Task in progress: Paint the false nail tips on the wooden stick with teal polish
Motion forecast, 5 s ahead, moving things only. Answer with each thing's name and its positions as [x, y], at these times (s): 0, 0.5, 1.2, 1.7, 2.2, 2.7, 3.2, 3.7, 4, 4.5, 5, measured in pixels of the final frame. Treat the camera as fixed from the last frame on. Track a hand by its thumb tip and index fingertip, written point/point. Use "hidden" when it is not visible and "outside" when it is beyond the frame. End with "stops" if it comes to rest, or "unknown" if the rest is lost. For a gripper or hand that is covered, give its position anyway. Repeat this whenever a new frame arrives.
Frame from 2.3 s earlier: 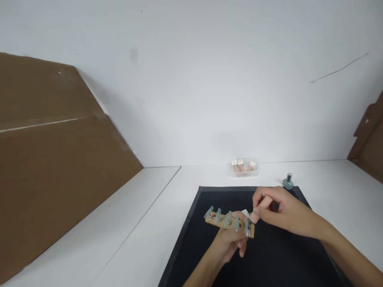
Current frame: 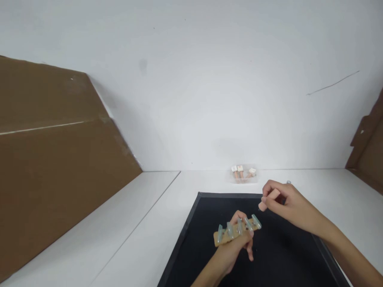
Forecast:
wooden stick with teal false nail tips: [237, 231] [240, 237] [237, 243] [252, 258] [257, 267] [257, 266] [254, 261] [242, 244] [239, 236] [243, 233] [243, 232]
pink-handled nail polish brush: [269, 200] [270, 201] [273, 201] [254, 203] [259, 206] [257, 210] [257, 207] [269, 201] [265, 210] [262, 213] [263, 217]
left hand: [256, 229]/[246, 226] [258, 238]/[249, 236] [254, 246]/[245, 240] [275, 278]/[262, 258] outside/[266, 269] outside/[267, 267] [278, 286]/[263, 263] [260, 251]/[253, 244] [256, 240]/[250, 236] [258, 237]/[253, 232] [258, 235]/[253, 231]
right hand: [262, 199]/[266, 205] [263, 201]/[268, 207] [263, 200]/[270, 207] [254, 205]/[254, 211] [261, 207]/[257, 212] [259, 211]/[254, 215] [258, 208]/[255, 211] [264, 199]/[263, 205] [262, 214]/[261, 216] [263, 217]/[258, 219] [265, 223]/[260, 230]

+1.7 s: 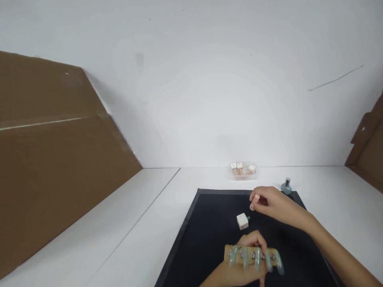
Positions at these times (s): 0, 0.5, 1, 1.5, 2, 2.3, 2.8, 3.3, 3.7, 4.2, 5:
wooden stick with teal false nail tips: [253, 256] [257, 265] [258, 264] [254, 259] [242, 242] [240, 234] [243, 231] [243, 230] [243, 228] [242, 228] [242, 234]
pink-handled nail polish brush: [255, 202] [259, 204] [257, 208] [258, 205] [270, 200] [266, 209] [263, 211] [264, 216] [267, 219] [268, 218] [266, 211]
left hand: [276, 276]/[262, 255] outside/[267, 266] outside/[267, 265] [278, 284]/[263, 261] [261, 250]/[253, 242] [256, 238]/[250, 234] [259, 235]/[253, 230] [259, 234]/[253, 229] [258, 232]/[253, 229] [257, 233]/[252, 229] [258, 238]/[253, 234]
right hand: [255, 203]/[254, 209] [261, 205]/[257, 210] [260, 209]/[254, 213] [259, 205]/[255, 209] [265, 198]/[264, 203] [263, 213]/[262, 215] [263, 216]/[259, 218] [266, 222]/[261, 229] [275, 225]/[267, 235] [279, 224]/[269, 237] [266, 218]/[263, 216]

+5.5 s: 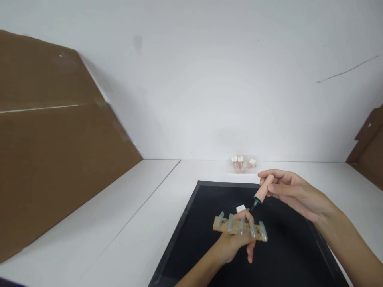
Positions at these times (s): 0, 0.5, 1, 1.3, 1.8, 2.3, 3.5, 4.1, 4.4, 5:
wooden stick with teal false nail tips: [240, 228] [242, 223] [244, 222] [243, 222] [245, 223] [244, 224] [246, 224] [244, 225] [245, 224] [244, 221]
pink-handled nail polish brush: [264, 189] [258, 198] [260, 199] [260, 197] [262, 199] [261, 198] [264, 203] [265, 199] [263, 202] [263, 204]
left hand: [258, 234]/[251, 230] [260, 229]/[254, 224] [261, 227]/[254, 223] [261, 227]/[253, 223] [263, 229]/[255, 222] [262, 232]/[254, 224] [264, 231]/[256, 225] [262, 232]/[255, 226] [263, 230]/[255, 225] [262, 227]/[255, 222]
right hand: [265, 186]/[258, 177] [259, 193]/[247, 185] [259, 195]/[245, 188] [260, 194]/[246, 186] [260, 199]/[247, 194] [259, 195]/[252, 192] [250, 195]/[264, 199] [254, 196]/[269, 201] [255, 196]/[260, 205] [264, 206]/[263, 212]

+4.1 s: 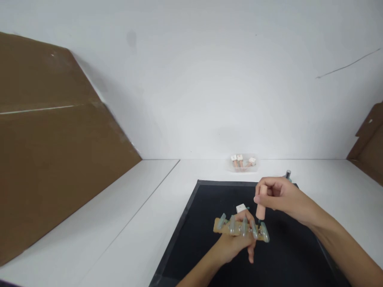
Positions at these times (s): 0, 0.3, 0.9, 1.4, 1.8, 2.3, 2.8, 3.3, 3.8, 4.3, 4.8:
pink-handled nail polish brush: [262, 203] [260, 206] [260, 208] [259, 203] [258, 211] [257, 205] [258, 203] [260, 203] stops
right hand: [250, 200]/[266, 205] [251, 200]/[256, 209] [261, 210]/[259, 218] [257, 201]/[256, 200] [255, 207]/[255, 212] [256, 204]/[256, 211] [255, 200]/[257, 211] [259, 201]/[259, 209] [260, 207]/[260, 215] [260, 204]/[261, 212] [261, 204]/[261, 212]

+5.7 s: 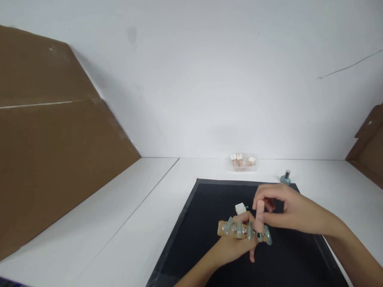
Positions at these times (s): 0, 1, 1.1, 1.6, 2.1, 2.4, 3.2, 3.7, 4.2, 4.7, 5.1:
pink-handled nail polish brush: [260, 216] [258, 207] [259, 213] [259, 206] [257, 208] [258, 218] [257, 215] [257, 220] [259, 208] [257, 220] [258, 211]
left hand: [265, 239]/[255, 232] [262, 243]/[251, 234] [262, 243]/[252, 234] [255, 245]/[249, 234] [256, 246]/[250, 235] [257, 243]/[251, 232] [260, 244]/[252, 234] [256, 245]/[251, 235] [259, 247]/[252, 235] [260, 245]/[253, 234] [257, 248]/[249, 237]
right hand: [261, 214]/[262, 222] [260, 205]/[258, 213] [259, 211]/[257, 215] [259, 205]/[258, 212] [259, 206]/[258, 214] [258, 214]/[259, 223] [257, 212]/[259, 223] [258, 216]/[259, 227] [261, 208]/[260, 218] [258, 219]/[263, 230] [257, 207]/[260, 215]

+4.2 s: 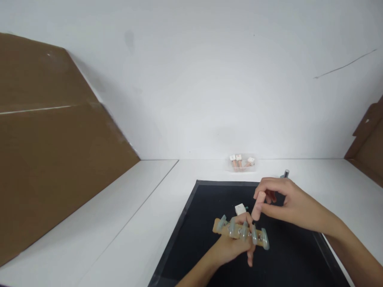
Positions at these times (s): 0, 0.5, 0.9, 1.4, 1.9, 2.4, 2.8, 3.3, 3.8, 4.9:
wooden stick with teal false nail tips: [241, 231] [241, 230] [239, 233] [238, 233] [237, 231] [237, 232] [237, 232] [237, 235] [237, 235] [235, 224]
pink-handled nail polish brush: [259, 206] [257, 217] [257, 209] [259, 210] [256, 212] [255, 203] [256, 221] [257, 205] [258, 202] [248, 193]
left hand: [259, 243]/[252, 233] [260, 242]/[253, 232] [258, 244]/[249, 235] [255, 244]/[249, 235] [254, 241]/[250, 232] [253, 241]/[248, 234] [254, 241]/[249, 234] [253, 244]/[249, 235] [253, 246]/[248, 237] [251, 229]/[241, 219]
right hand: [260, 206]/[259, 215] [258, 216]/[262, 227] [257, 205]/[260, 213] [257, 208]/[259, 212] [251, 209]/[256, 214] [252, 199]/[256, 207] [254, 219]/[257, 220] [254, 201]/[259, 210] [255, 199]/[258, 208] [256, 214]/[247, 201]

